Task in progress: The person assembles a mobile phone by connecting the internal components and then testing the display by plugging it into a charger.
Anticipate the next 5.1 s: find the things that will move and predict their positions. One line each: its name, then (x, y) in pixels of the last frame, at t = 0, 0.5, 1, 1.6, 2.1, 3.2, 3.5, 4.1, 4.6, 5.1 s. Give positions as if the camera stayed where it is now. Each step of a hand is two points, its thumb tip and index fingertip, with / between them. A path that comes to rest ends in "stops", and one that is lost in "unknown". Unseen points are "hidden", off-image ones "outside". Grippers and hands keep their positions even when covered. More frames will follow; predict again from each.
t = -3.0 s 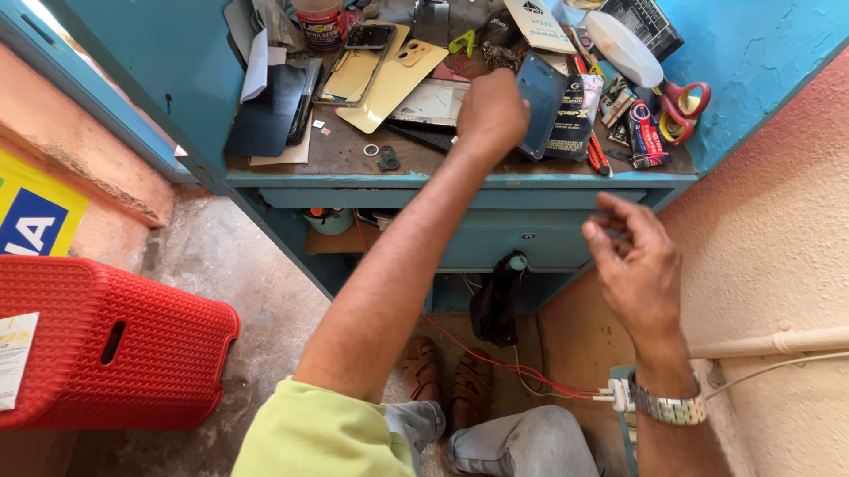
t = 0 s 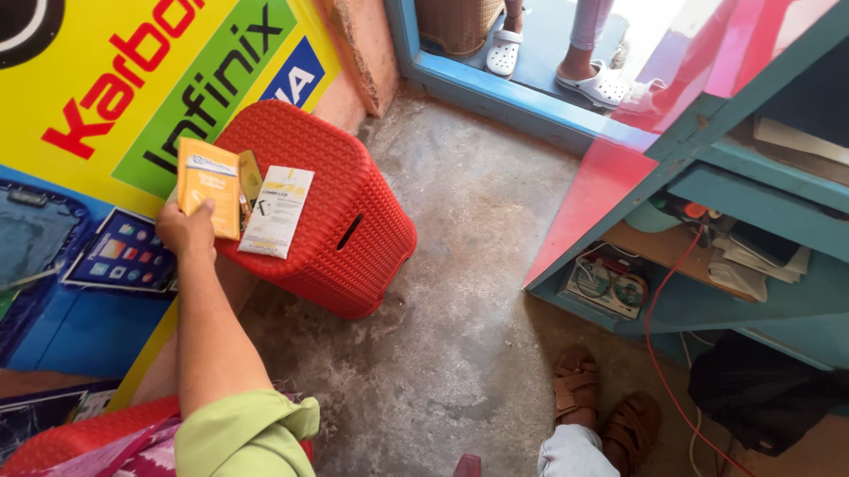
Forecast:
yellow Meetou packet: (208, 188) (286, 212) (324, 238) outside outside outside outside outside outside outside
white Combo LCD sleeve: (276, 211) hidden hidden outside outside outside outside outside outside outside
left hand: (214, 199)/(196, 196) (278, 223)/(267, 223) (314, 256)/(309, 246) outside outside outside outside outside outside outside

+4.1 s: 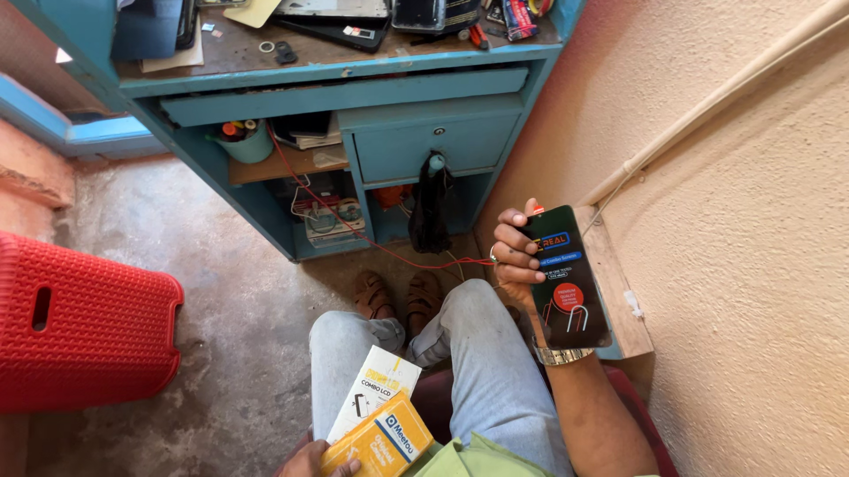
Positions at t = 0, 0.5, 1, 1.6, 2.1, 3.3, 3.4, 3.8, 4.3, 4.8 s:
yellow Meetou packet: (378, 444) (385, 439) (386, 468) (396, 469) stops
white Combo LCD sleeve: (375, 391) (395, 378) (397, 385) (407, 385) (407, 385) (401, 381) stops
grey-backed phone display: (564, 278) (526, 271) (448, 290) (421, 287) (403, 292) (384, 306) (389, 303) (406, 293) (398, 308) (399, 305)
left hand: (353, 458)/(338, 455) (376, 451)/(369, 414) (394, 414)/(388, 411) (398, 403)/(403, 396) (401, 398)/(404, 390) (392, 395)/(400, 381) (393, 396)/(400, 381) (393, 393)/(399, 379) stops
right hand: (532, 202)/(527, 225) (515, 208)/(498, 227) (454, 236)/(450, 248) (421, 230)/(414, 239) (386, 238)/(383, 248) (399, 317)/(387, 305) (406, 317)/(395, 302) (409, 314)/(403, 297) (409, 318)/(399, 317) (411, 320)/(403, 312)

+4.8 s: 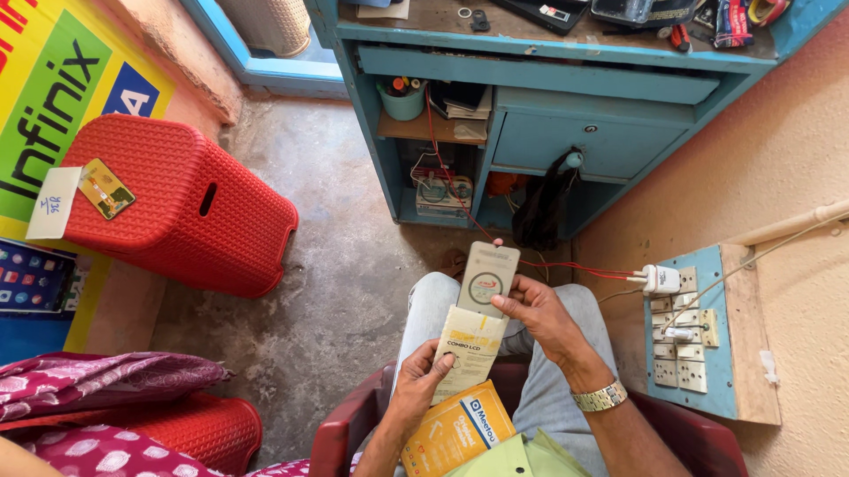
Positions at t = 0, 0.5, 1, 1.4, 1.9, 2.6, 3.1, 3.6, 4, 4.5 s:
yellow Meetou packet: (456, 432) (456, 432) (456, 432) (456, 432) (456, 432) (465, 409) (462, 394) (441, 345) (499, 301) (506, 330)
white Combo LCD sleeve: (467, 350) (467, 351) (469, 345) (464, 343) (462, 333) (552, 146) (544, 62) (571, 51) (585, 56) (585, 56)
left hand: (452, 358)/(459, 346) (452, 359)/(460, 344) (447, 348)/(457, 338) (443, 337)/(454, 328) (440, 318)/(452, 312) (438, 406)/(431, 377) (430, 399)/(423, 395) (425, 357)/(424, 346) (479, 311)/(474, 302) (486, 333)/(482, 318)
right hand: (496, 299)/(487, 289) (504, 292)/(498, 264) (516, 271)/(508, 257) (507, 277)/(499, 272) (486, 310)/(486, 301) (600, 171)/(592, 170) (591, 73)/(581, 78) (582, 79)/(595, 75) (543, 272)/(530, 270) (540, 324)/(531, 312)

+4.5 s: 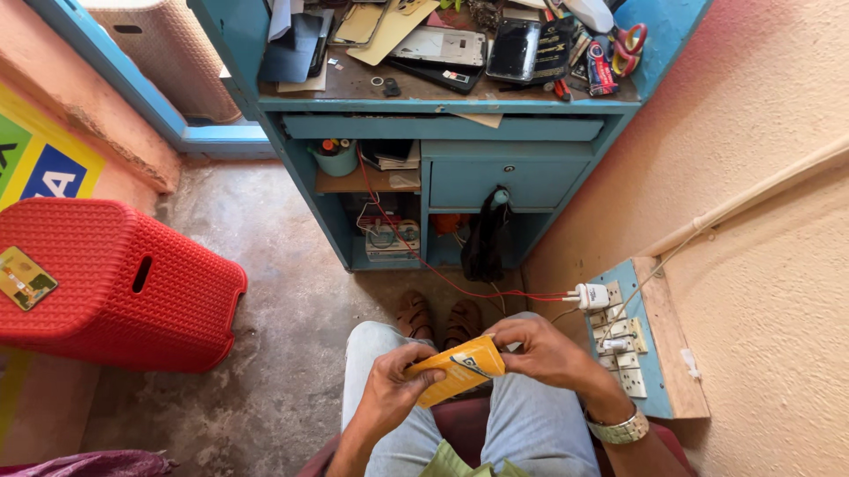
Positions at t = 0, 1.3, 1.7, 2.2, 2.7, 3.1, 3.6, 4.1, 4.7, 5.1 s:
yellow Meetou packet: (455, 370) (397, 402) (428, 384) (460, 384) (448, 362) (453, 387) (448, 377) (450, 315) (540, 44) (538, 29)
yellow-backed phone display with flex cable: hidden (506, 290) (491, 310) (468, 314) (511, 271) (503, 272) (519, 276) (485, 345) (571, 53) (579, 23)
left hand: (443, 374)/(438, 360) (388, 415)/(364, 359) (416, 388)/(421, 366) (451, 363)/(461, 359) (442, 371)/(430, 336) (449, 381)/(462, 371) (452, 366)/(458, 359) (451, 304)/(458, 293) (427, 325)/(426, 323) (418, 337)/(416, 330)
right hand: (493, 358)/(483, 347) (529, 239)/(520, 245) (509, 257)/(501, 266) (486, 299)/(475, 294) (524, 272)/(515, 266) (518, 265)/(507, 257) (532, 262)/(519, 258) (498, 319)/(480, 322) (587, 34)/(578, 44) outside/(585, 9)

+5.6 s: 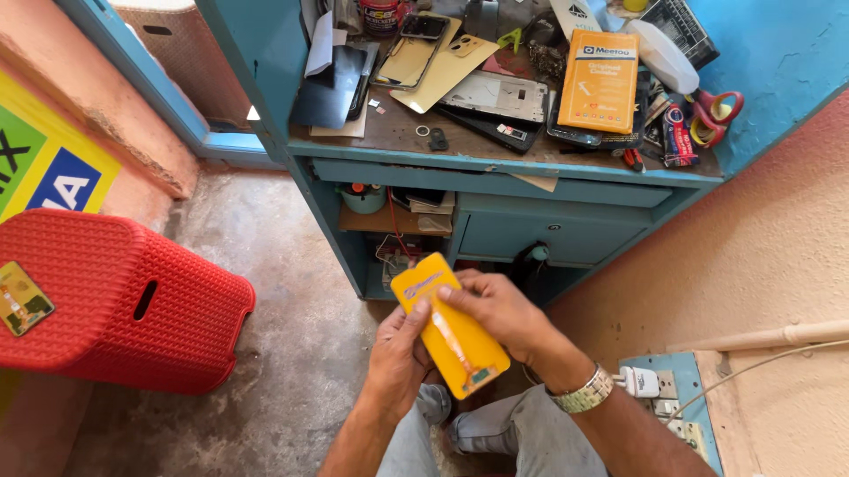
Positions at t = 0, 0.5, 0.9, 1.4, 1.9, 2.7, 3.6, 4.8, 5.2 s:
yellow-backed phone display with flex cable: (448, 325) (418, 391) (419, 394) (424, 389) (451, 409) outside (576, 441) (631, 440) (652, 445)
silver phone chassis: (496, 95) (496, 95) (516, 78) (540, 236) (486, 400) (498, 437) (454, 419) (445, 429) (447, 429)
left hand: (416, 305)/(438, 295) (396, 371)/(403, 352) (398, 378)/(406, 360) (407, 374)/(381, 332) (468, 393)/(480, 385) (467, 416)/(492, 384) (457, 424)/(446, 363) (389, 409)/(442, 364) (390, 407)/(441, 364)
right hand: (447, 287)/(440, 291) (508, 122)/(508, 67) (541, 111)/(547, 41) (536, 299)/(578, 225) (505, 456)/(543, 396) (564, 452)/(493, 441) outside/(575, 432) outside/(630, 427) outside/(641, 430)

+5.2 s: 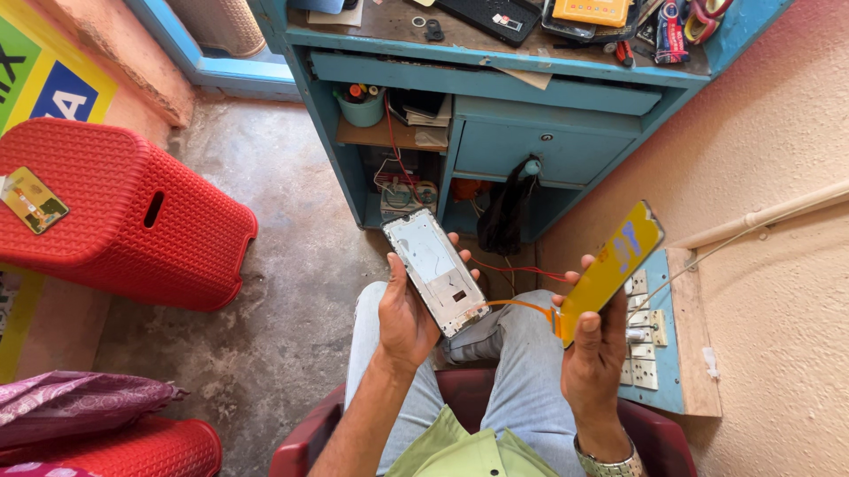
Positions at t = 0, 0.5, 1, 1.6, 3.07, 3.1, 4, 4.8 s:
yellow-backed phone display with flex cable: (610, 272) (620, 267) (623, 263) (567, 264) (542, 265) (538, 266) (474, 278) (496, 266)
silver phone chassis: (436, 272) (438, 273) (434, 272) (433, 270) (444, 273) (446, 274) (461, 275) (495, 266)
left hand: (386, 255)/(432, 227) (391, 256)/(437, 229) (386, 258)/(436, 231) (392, 263)/(429, 227) (413, 273)/(428, 224) (419, 275)/(431, 224) (477, 321)/(456, 232) (462, 286)/(453, 241)
right hand: (592, 316)/(602, 267) (601, 315)/(615, 260) (601, 316)/(614, 258) (549, 323)/(567, 265) (531, 329)/(554, 262) (528, 331)/(550, 262) (473, 356)/(494, 281) (520, 324)/(509, 301)

